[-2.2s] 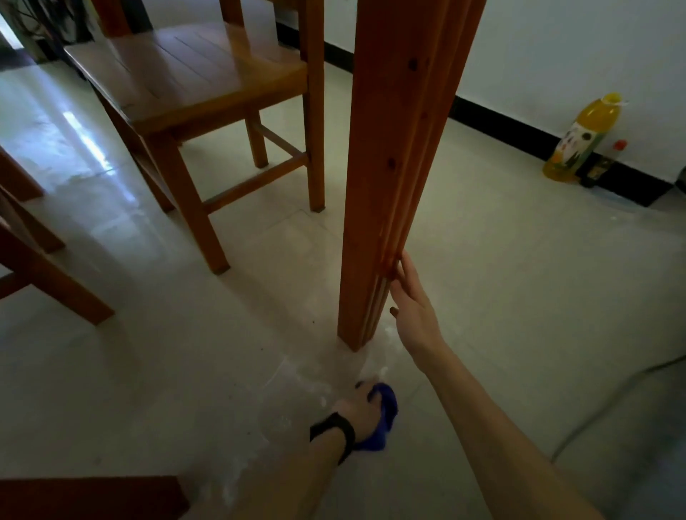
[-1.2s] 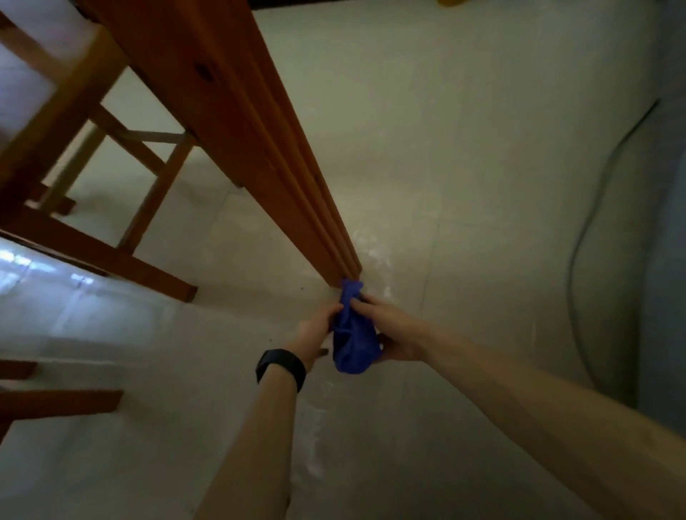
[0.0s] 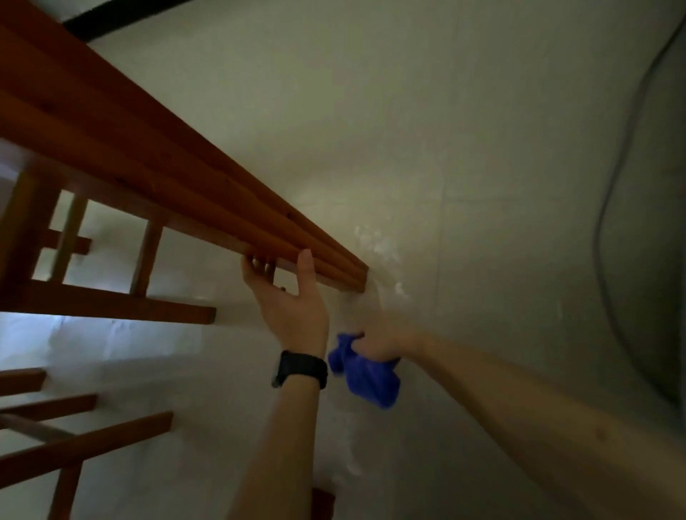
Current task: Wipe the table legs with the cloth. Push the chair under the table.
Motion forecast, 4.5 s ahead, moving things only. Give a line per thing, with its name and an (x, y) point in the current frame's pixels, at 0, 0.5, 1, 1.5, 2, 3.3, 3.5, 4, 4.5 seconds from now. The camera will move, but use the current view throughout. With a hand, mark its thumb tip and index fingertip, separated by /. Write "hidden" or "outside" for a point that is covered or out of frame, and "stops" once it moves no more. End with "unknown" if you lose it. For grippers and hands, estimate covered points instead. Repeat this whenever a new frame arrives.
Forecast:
blue cloth: (367, 374) outside hidden hidden hidden hidden hidden hidden hidden
wooden slat-back chair: (59, 442) (59, 442) (59, 442) (59, 442) (59, 442) outside outside outside outside
left hand: (305, 253)/(249, 249) outside unknown
right hand: (362, 336)/(363, 341) outside unknown

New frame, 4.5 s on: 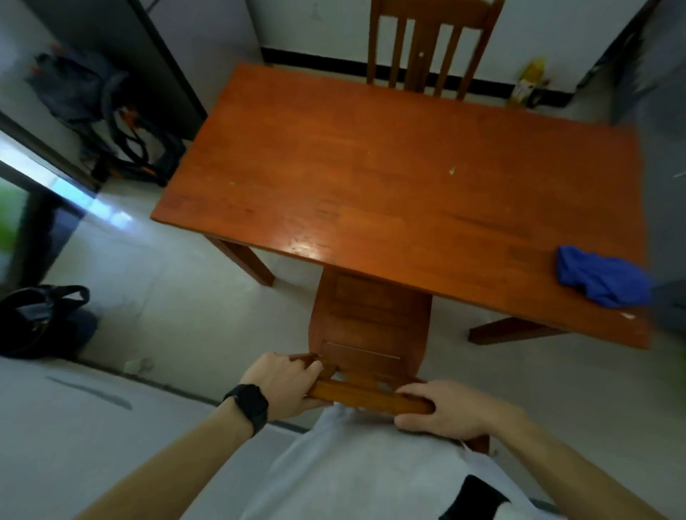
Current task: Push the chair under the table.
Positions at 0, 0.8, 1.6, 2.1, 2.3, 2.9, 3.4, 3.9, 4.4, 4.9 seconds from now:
wooden slat-back chair: (367, 359) (365, 320) (355, 282) (362, 289) stops
left hand: (333, 401)/(316, 372) (335, 320)/(313, 301) (343, 272)/(313, 257) (510, 253)/(501, 247) (670, 259)/(653, 252) outside outside (630, 8)/(611, 17) outside outside
right hand: (394, 415)/(390, 392) (386, 337)/(412, 318) (384, 279)/(408, 277) (627, 306)/(617, 292) outside outside outside outside outside outside

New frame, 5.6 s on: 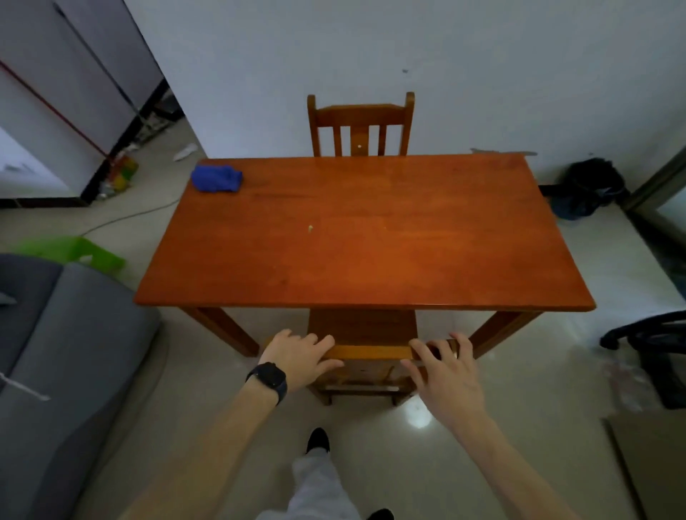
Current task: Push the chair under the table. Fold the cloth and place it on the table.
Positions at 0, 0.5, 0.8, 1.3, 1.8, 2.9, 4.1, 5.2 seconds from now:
blue cloth: (217, 178) (217, 178) (217, 178) (217, 178) (217, 178) (217, 178) (217, 178) (173, 165)
wooden slat-back chair: (362, 359) (367, 345) (366, 339) (358, 335) (345, 341) (320, 302) stops
left hand: (341, 359)/(331, 336) (350, 332)/(335, 312) (344, 323)/(336, 300) (337, 316)/(329, 295) (281, 340)/(297, 313) (52, 237)/(69, 228) (149, 153)/(166, 154) (181, 141)/(196, 150)
right hand: (405, 361)/(414, 347) (406, 327)/(413, 317) (403, 318)/(409, 310) (395, 313)/(404, 299) (359, 338)/(368, 315) (104, 254)/(110, 240) (156, 176)/(176, 177) (169, 166)/(173, 163)

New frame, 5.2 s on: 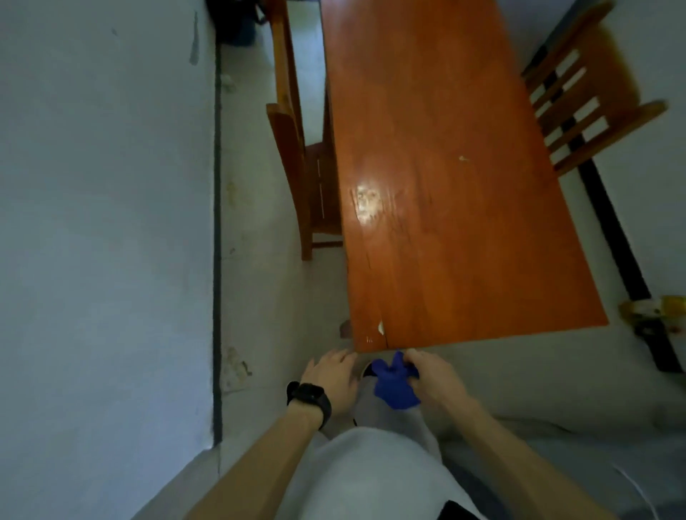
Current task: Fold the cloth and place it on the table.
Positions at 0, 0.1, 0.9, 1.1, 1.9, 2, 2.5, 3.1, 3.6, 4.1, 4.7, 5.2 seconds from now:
blue cloth: (394, 382) (389, 382) outside outside outside outside outside outside (464, 349) (462, 251) (449, 246) (434, 271)
left hand: (355, 376)/(357, 349) (352, 392)/(357, 357) outside outside outside outside (445, 519)/(440, 503) (429, 482)/(425, 472) (408, 284)/(399, 285) (419, 168)/(410, 168) (395, 214)/(394, 219) (385, 281)/(375, 280)
right hand: (411, 378)/(406, 370) (406, 406)/(400, 394) outside outside outside outside outside outside (593, 334)/(584, 332) (553, 202)/(549, 207) (512, 240)/(513, 240) (487, 302)/(491, 304)

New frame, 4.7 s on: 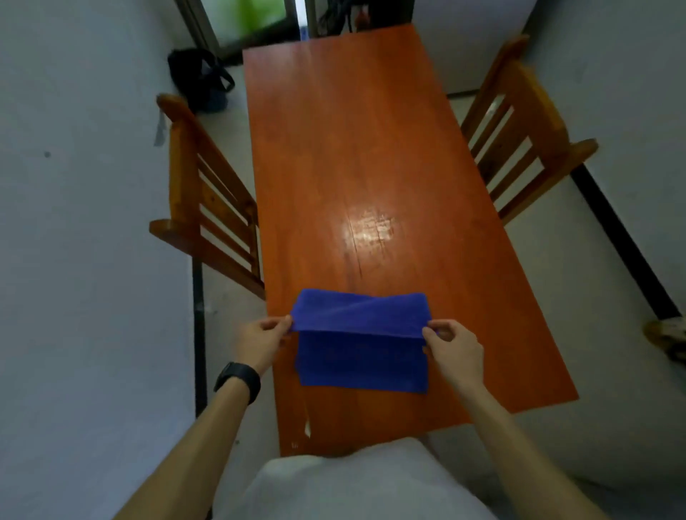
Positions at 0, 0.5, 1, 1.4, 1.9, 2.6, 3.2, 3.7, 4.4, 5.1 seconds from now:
blue cloth: (361, 338) (362, 356) (363, 355) (359, 356) (335, 355) (327, 357) (329, 364) (338, 404) (342, 395) (336, 397)
left hand: (290, 316)/(294, 319) (303, 378)/(292, 379) (371, 392)/(358, 374) (422, 392)/(411, 379) (352, 379)/(344, 373) (308, 384)/(295, 378) (298, 374)/(293, 380) (316, 415)/(299, 407) (317, 378)/(314, 392) (324, 394)/(310, 369)
right hand: (427, 325)/(431, 323) (421, 389)/(426, 390) (419, 340)/(440, 330) (413, 323)/(420, 322) (359, 305)/(366, 299) (352, 341)/(358, 338) (351, 380)/(369, 379) (373, 417)/(384, 417) (366, 376)/(371, 399) (356, 371)/(372, 374)

